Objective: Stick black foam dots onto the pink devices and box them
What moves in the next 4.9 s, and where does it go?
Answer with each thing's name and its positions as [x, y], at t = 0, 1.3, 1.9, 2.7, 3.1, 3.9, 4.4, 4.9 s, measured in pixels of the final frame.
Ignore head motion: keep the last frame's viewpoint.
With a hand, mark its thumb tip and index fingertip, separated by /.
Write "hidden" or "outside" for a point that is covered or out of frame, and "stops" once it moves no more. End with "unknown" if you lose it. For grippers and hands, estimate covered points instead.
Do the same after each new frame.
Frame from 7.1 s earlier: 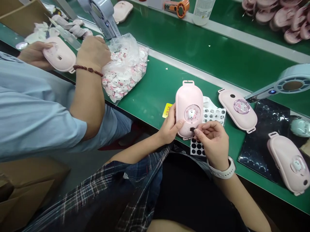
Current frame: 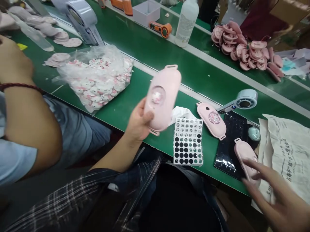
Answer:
pink oval device with cat emblem: [162, 99] [181, 124] [179, 122] [177, 120] [177, 119] [172, 121] stops
left hand: [157, 115]/[152, 98] [180, 131]/[172, 117] [178, 133]/[174, 117] [178, 132]/[173, 117] [178, 133]/[173, 117] [183, 140]/[177, 118] unknown
right hand: [233, 170]/[230, 158] [198, 150]/[199, 153] [187, 141]/[192, 139] [183, 137]/[188, 136] [183, 137]/[188, 135] unknown

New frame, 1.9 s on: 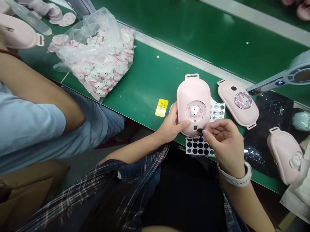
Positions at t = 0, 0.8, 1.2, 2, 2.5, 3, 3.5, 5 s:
pink oval device with cat emblem: [194, 106] [192, 104] [191, 104] [185, 105] [186, 106] [187, 106] [189, 106] [190, 107]
black foam dot: [200, 130] [196, 125] [196, 125] hidden hidden hidden [211, 129] hidden
left hand: [193, 121]/[187, 100] [193, 120]/[186, 101] [193, 120]/[187, 100] [199, 129]/[191, 102] unknown
right hand: [204, 130]/[211, 128] [199, 125]/[205, 125] [199, 125]/[205, 123] unknown

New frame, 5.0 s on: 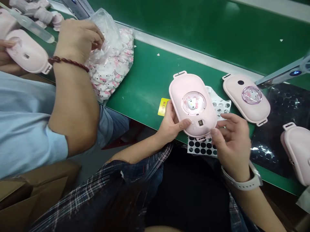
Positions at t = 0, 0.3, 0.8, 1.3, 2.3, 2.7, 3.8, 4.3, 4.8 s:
pink oval device with cat emblem: [193, 105] [193, 104] [194, 104] [189, 102] [185, 101] [189, 102] [191, 104] stops
black foam dot: hidden hidden hidden hidden hidden [217, 136] [208, 123] stops
left hand: [191, 121]/[181, 101] [194, 127]/[182, 101] [192, 125]/[182, 100] [191, 119]/[178, 93] [187, 112]/[173, 90] [190, 115]/[176, 91] [192, 119]/[181, 93] [180, 105]/[173, 88] [192, 117]/[177, 89]
right hand: [210, 128]/[219, 117] [196, 128]/[208, 106] [201, 129]/[206, 109] [214, 130]/[214, 129] [210, 136]/[210, 138] [217, 137]/[227, 135] [210, 125]/[223, 119] [210, 125]/[223, 120] [211, 124]/[221, 122]

